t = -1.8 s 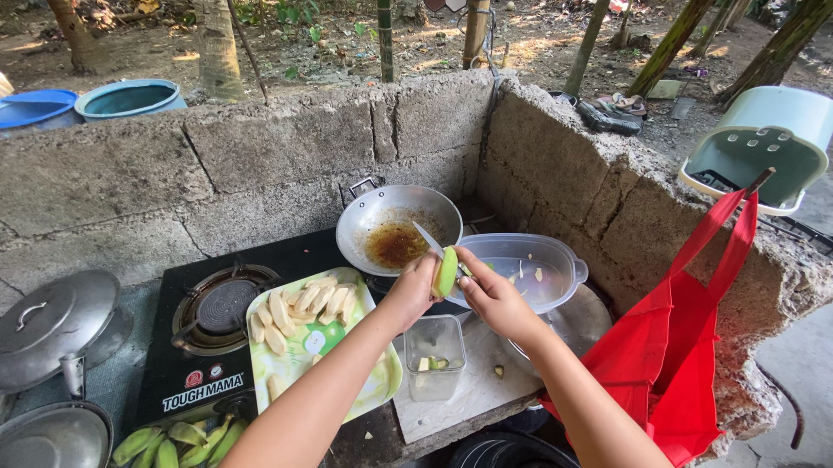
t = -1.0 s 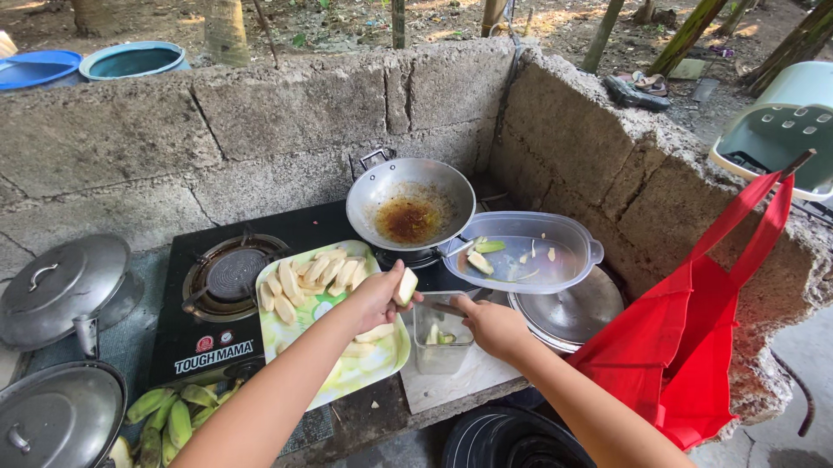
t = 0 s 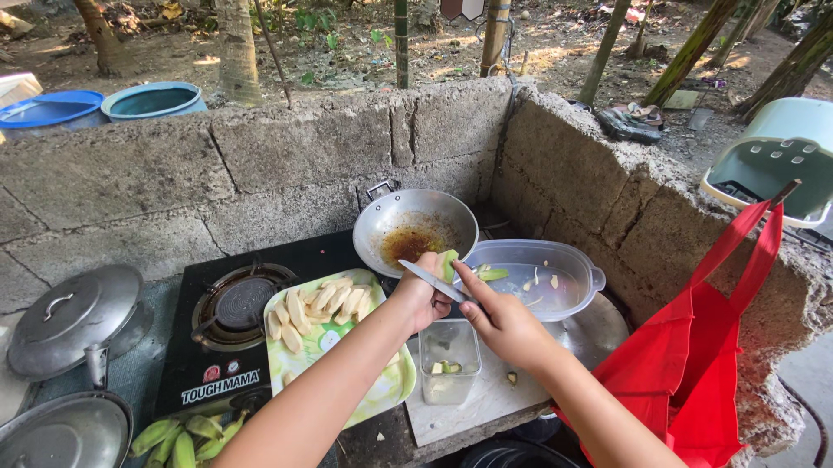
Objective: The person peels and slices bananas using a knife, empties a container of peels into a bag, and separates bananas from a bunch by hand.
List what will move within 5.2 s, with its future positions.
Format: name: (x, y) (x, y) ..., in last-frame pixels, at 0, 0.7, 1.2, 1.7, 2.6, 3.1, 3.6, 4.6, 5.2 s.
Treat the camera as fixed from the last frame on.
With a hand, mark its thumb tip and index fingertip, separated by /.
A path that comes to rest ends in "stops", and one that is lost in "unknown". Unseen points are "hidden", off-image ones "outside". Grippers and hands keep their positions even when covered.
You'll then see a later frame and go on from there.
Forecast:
kitchen knife with black handle: (442, 287) (445, 271) (465, 246) (461, 327) (424, 308) (439, 287) (444, 270) (472, 285) (443, 273)
small green banana: (446, 269) (448, 266) (450, 289) (409, 301) (414, 286) (435, 285) (431, 284) (421, 273) (446, 258)
left hand: (441, 255)/(443, 269) (436, 249)/(448, 263) (441, 267)/(453, 275) (402, 281)/(409, 295) (404, 266)/(420, 284) (426, 262)/(438, 280) (418, 263)/(438, 278) (414, 258)/(424, 278) (439, 244)/(449, 263)
right hand: (462, 310)/(456, 261) (467, 297)/(467, 245) (483, 276)/(474, 255) (468, 341)/(458, 314) (443, 325)/(436, 280) (455, 305)/(450, 261) (475, 302)/(470, 275) (472, 307)/(467, 281) (460, 294)/(457, 248)

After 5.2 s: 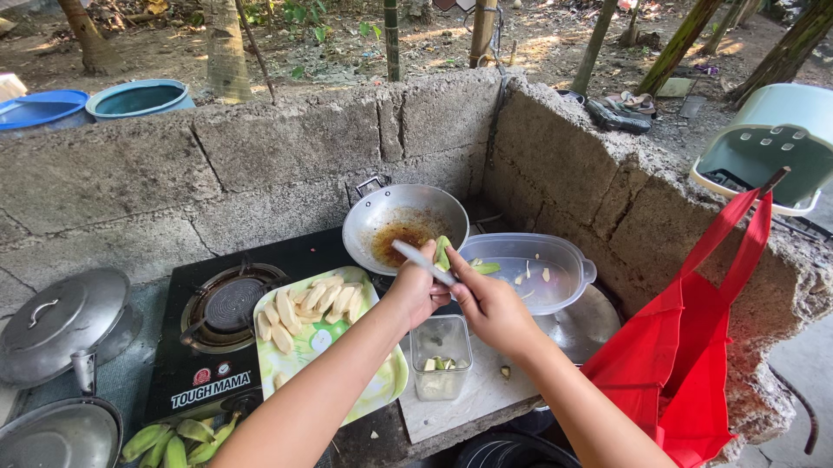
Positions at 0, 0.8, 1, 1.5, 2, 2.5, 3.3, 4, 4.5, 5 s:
kitchen knife with black handle: (436, 270) (443, 255) (442, 247) (450, 243) (448, 323) (455, 328) (453, 271) (438, 266) (443, 264) (459, 273)
small green banana: (440, 256) (448, 259) (448, 261) (433, 273) (398, 284) (403, 282) (417, 276) (436, 268) (439, 272) (413, 291)
left hand: (432, 243)/(443, 261) (441, 243)/(449, 262) (441, 248)/(449, 265) (425, 258)/(435, 276) (396, 267)/(404, 285) (401, 264)/(405, 282) (413, 259)/(417, 275) (429, 247)/(436, 259) (433, 255)/(447, 257) (409, 264)/(421, 281)
right hand: (453, 291)/(449, 245) (462, 277)/(465, 240) (461, 272)/(463, 239) (459, 271)/(450, 255) (462, 341)/(452, 310) (465, 342)/(450, 330) (473, 297)/(473, 275) (455, 288)/(447, 243) (461, 290)/(452, 249) (477, 308)/(466, 282)

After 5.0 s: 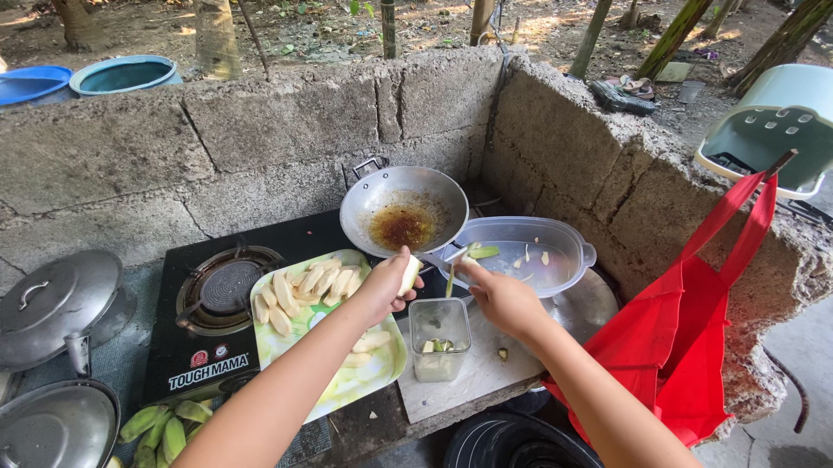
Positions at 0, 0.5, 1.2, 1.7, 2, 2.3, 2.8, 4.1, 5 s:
kitchen knife with black handle: (456, 257) (444, 309) (428, 268) (441, 262) (448, 262) (449, 264) (454, 241) (390, 241) (287, 258)
small green banana: (409, 276) (399, 266) (429, 251) (438, 253) (446, 255) (450, 255) (447, 266) (289, 294) hidden
left hand: (405, 249)/(417, 266) (396, 250)/(408, 265) (421, 238)/(425, 249) (430, 244)/(441, 244) (438, 254)/(452, 250) (443, 255)/(458, 255) (440, 264)/(458, 257) (298, 289)/(293, 294) (256, 366)/(254, 362)
right hand: (474, 292)/(463, 266) (463, 324)/(450, 298) (446, 286)/(442, 232) (458, 280)/(453, 225) (469, 283)/(464, 228) (469, 285)/(467, 228) (475, 265)/(464, 238) (404, 260)/(392, 235) (309, 278)/(290, 253)

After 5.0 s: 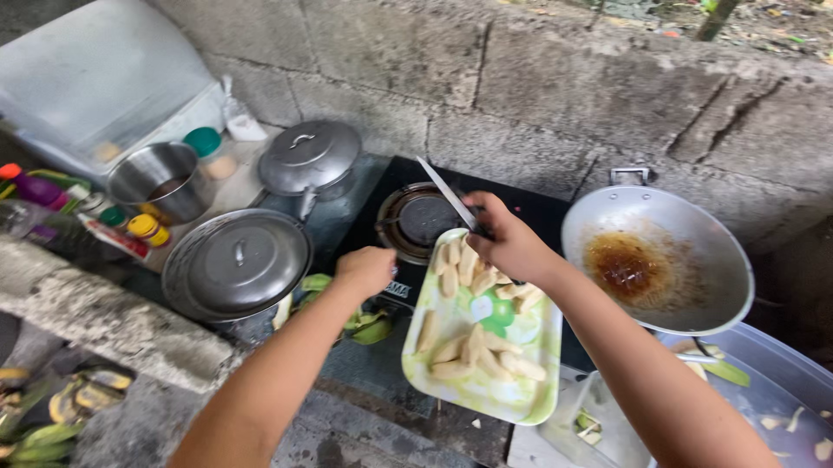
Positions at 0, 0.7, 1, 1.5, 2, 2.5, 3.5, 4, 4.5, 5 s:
kitchen knife with black handle: (459, 209) (348, 242) (368, 247) (430, 220) (604, 265) (667, 296) (611, 306) (586, 404) (568, 344) (623, 309)
small green banana: hidden (342, 316) (353, 245) (445, 213) (614, 259) (677, 306) (587, 309) (544, 298) (576, 283) (619, 309)
left hand: (389, 274)/(390, 269) (334, 324)/(350, 313) (358, 253)/(356, 235) (433, 233)/(432, 193) (577, 275)/(586, 237) (644, 318)/(652, 288) (576, 327)/(584, 302) (543, 274)/(550, 279) (568, 261)/(578, 285) (609, 276)/(629, 299)
right hand: (468, 241)/(466, 205) (365, 271)/(361, 241) (374, 267)/(377, 251) (426, 245)/(442, 209) (604, 305)/(647, 271) (668, 339)/(706, 307) (625, 313)/(619, 335) (583, 387)/(565, 389) (575, 370)/(619, 317) (625, 354)/(644, 314)

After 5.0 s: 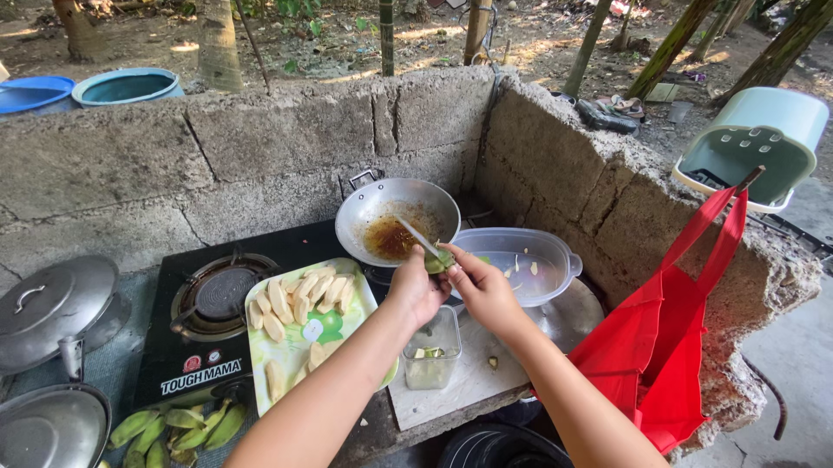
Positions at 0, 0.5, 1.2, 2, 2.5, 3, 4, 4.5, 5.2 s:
kitchen knife with black handle: (431, 248) (420, 255) (448, 327) (423, 284) (440, 232) (433, 236) (448, 331) (413, 263) (428, 240)
small green banana: (436, 263) (410, 266) (389, 285) (425, 268) (449, 244) (438, 248) (386, 261) (407, 250) (434, 241)
left hand: (418, 247)/(436, 252) (398, 249)/(407, 260) (382, 262)/(386, 277) (407, 253)/(415, 261) (431, 225)/(439, 228) (424, 228)/(433, 228) (372, 239)/(392, 253) (395, 240)/(412, 251) (422, 225)/(440, 232)
right hand: (449, 272)/(442, 244) (431, 260)/(428, 269) (439, 316)/(435, 324) (437, 298)/(441, 249) (462, 264)/(466, 222) (453, 260)/(454, 226) (446, 321)/(431, 336) (435, 299)/(434, 251) (450, 275)/(450, 226)

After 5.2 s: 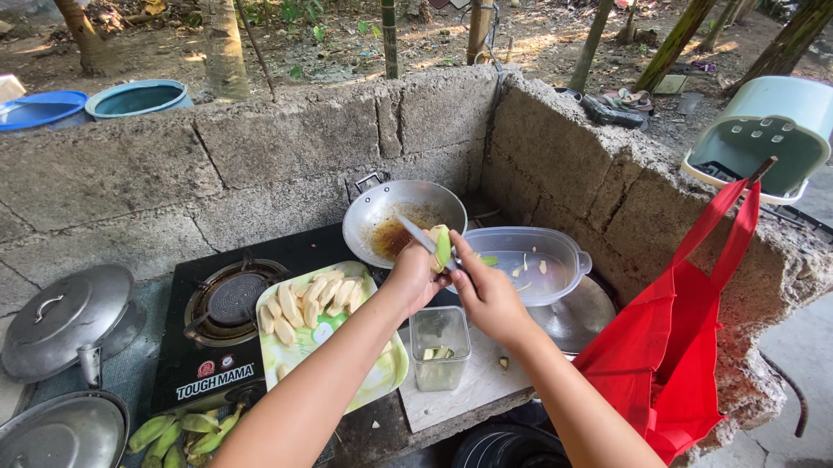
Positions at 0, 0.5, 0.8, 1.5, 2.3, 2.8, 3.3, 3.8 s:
kitchen knife with black handle: (432, 247) (435, 237) (452, 252) (455, 314) (431, 260) (442, 262) (444, 239) (439, 340)
small green banana: (440, 248) (440, 263) (430, 265) (400, 265) (432, 242) (445, 251) (449, 264) (395, 270)
left hand: (428, 232)/(445, 239) (429, 242)/(443, 253) (419, 246)/(435, 259) (391, 248)/(406, 258) (423, 230)/(436, 232) (434, 234)/(448, 238) (439, 245)/(450, 247) (386, 254)/(399, 261)
right hand: (454, 282)/(454, 233) (458, 266)/(449, 236) (468, 261)/(457, 262) (446, 312)/(437, 326) (450, 280)/(447, 231) (464, 283)/(465, 222) (465, 268)/(464, 235) (437, 330)/(424, 349)

